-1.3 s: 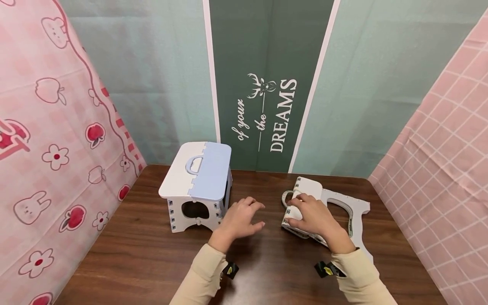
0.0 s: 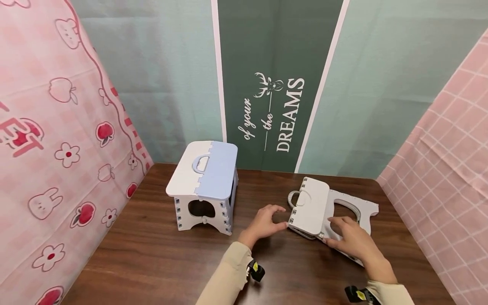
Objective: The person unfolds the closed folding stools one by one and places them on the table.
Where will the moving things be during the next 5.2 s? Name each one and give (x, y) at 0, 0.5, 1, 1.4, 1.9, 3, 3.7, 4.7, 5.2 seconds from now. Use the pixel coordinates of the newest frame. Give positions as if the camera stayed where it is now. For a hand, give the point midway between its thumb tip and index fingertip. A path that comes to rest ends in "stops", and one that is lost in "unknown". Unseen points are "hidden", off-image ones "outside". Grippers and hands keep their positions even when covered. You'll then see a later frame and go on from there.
grey and white folding stool: (332, 219) (332, 219) (332, 219) (333, 219) (332, 219) (330, 217) (322, 211) (314, 203) (310, 201)
left hand: (292, 219) (293, 218) (298, 219) (300, 223) (300, 226) (302, 219) (297, 213) (292, 206) (295, 201)
right hand: (333, 232) (352, 237) (366, 248) (373, 257) (375, 260) (372, 260) (361, 257) (343, 249) (336, 247)

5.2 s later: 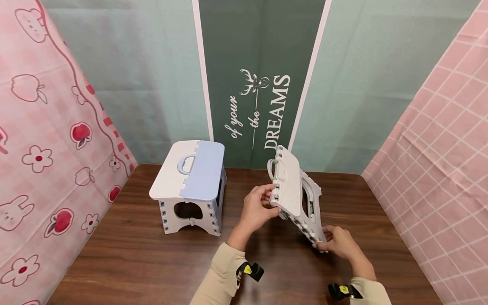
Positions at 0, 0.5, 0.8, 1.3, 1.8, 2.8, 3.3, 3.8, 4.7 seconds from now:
grey and white folding stool: (297, 200) (294, 197) (294, 195) (293, 192) (292, 191) (294, 190) (299, 189) stops
left hand: (283, 200) (286, 196) (290, 197) (291, 196) (294, 194) (308, 194) (319, 194) stops
right hand: (324, 243) (317, 241) (315, 241) (310, 240) (306, 237) (302, 239) (302, 239) (303, 240) (310, 228)

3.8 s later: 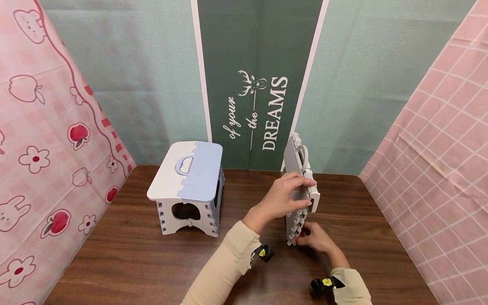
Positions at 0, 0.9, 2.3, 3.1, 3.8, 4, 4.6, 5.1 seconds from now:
left hand: (319, 195) (319, 194) (308, 202) (299, 216) (299, 226) stops
right hand: (301, 240) (307, 228) (307, 229) (306, 229) (306, 230) (306, 229) (306, 230) (312, 231)

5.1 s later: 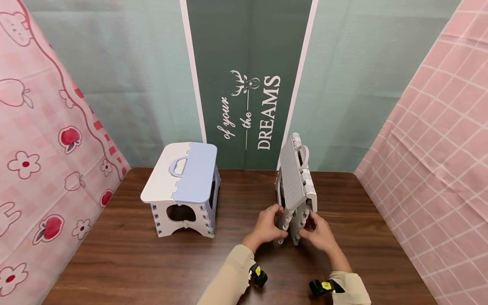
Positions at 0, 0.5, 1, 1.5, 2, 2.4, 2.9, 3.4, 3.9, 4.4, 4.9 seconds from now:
left hand: (291, 226) (289, 226) (283, 224) (279, 222) (276, 221) (276, 221) stops
right hand: (307, 229) (309, 228) (311, 227) (313, 226) (315, 227) (316, 225) (317, 225) stops

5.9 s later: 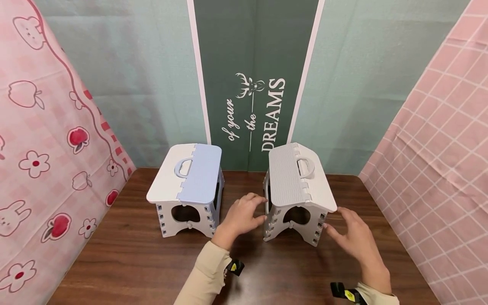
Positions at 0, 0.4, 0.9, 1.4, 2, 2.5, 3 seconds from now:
left hand: (272, 210) (273, 204) (287, 202) (299, 201) stops
right hand: (338, 220) (340, 210) (329, 201) (317, 195) (316, 196) (313, 197) (312, 198)

